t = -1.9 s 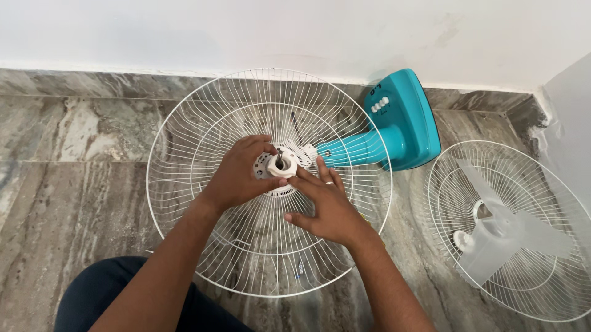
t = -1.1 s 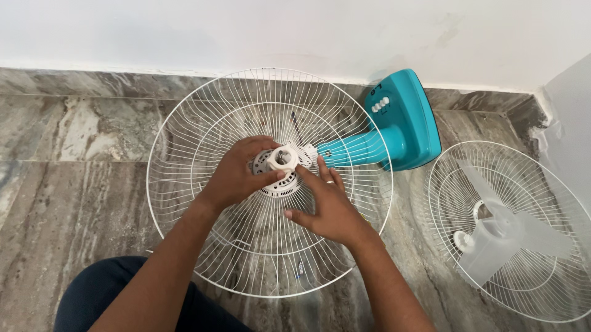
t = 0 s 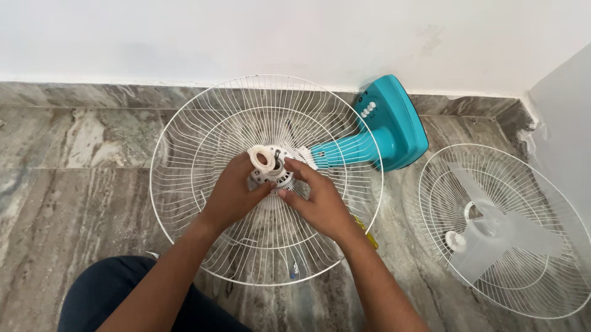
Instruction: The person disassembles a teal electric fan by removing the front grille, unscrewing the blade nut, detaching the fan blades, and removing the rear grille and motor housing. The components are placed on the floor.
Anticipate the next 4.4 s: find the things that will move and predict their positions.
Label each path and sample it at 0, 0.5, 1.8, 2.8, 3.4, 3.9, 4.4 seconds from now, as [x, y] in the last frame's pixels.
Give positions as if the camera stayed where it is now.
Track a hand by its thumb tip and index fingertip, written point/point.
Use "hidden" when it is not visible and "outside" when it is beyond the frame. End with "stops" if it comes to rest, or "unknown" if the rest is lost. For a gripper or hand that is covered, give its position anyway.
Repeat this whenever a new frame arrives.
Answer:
white plastic ring nut: [262, 159] [274, 177] [493, 240] [476, 240] stops
left hand: [274, 185]/[273, 160] [280, 194]/[281, 176] [476, 236]/[485, 220] [468, 191]/[469, 168] [270, 142]/[269, 129] [265, 173]/[263, 148] [261, 187]/[261, 152]
right hand: [278, 194]/[285, 159] [275, 189]/[277, 167] [499, 242]/[497, 239] [515, 202]/[514, 197] [303, 162]/[301, 151] [274, 183]/[269, 159] [281, 175]/[282, 155]

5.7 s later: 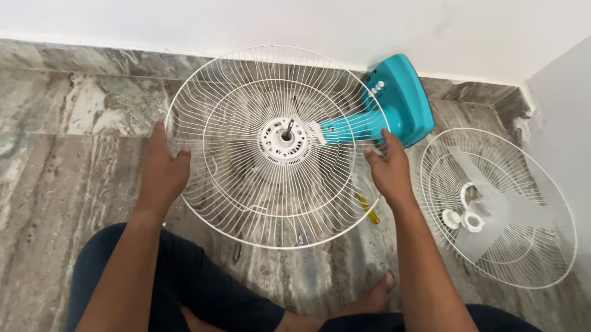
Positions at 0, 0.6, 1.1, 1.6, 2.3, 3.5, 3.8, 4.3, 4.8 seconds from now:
white wire rear grille with perforated hub: [284, 140] [326, 126] [483, 159] [524, 208] [487, 210] [494, 212] stops
left hand: [188, 145]/[159, 117] [211, 120]/[186, 76] [386, 129]/[381, 87] [462, 171]/[463, 134] [435, 178]/[443, 146] [291, 147]/[282, 109] [287, 158]/[283, 131] [292, 153]/[289, 131] [296, 172]/[290, 134]
right hand: [366, 149]/[383, 128] [429, 148]/[449, 127] outside outside [565, 259]/[590, 262] [323, 174]/[334, 139] [296, 183]/[300, 150] [309, 170]/[312, 144] [325, 164]/[322, 143]

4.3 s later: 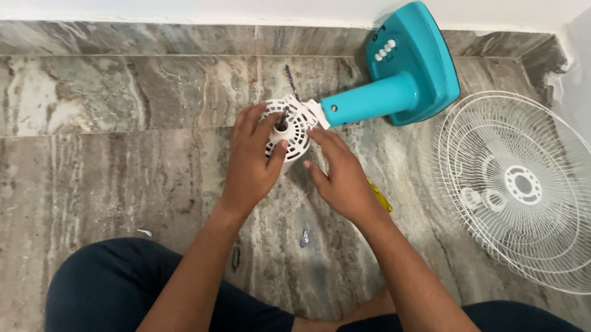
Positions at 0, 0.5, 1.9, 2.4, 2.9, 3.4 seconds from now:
yellow screwdriver: [379, 196] hidden [369, 188] [359, 121] [348, 119] [348, 120]
left hand: [284, 144]/[277, 115] [291, 167]/[279, 119] [326, 189]/[337, 175] [272, 148]/[259, 112] [289, 168]/[250, 107] [302, 187]/[262, 134]
right hand: [307, 164]/[309, 131] [326, 155]/[321, 128] [371, 193]/[374, 187] [365, 134]/[371, 121] [350, 129]/[356, 116] [348, 119]/[369, 88]

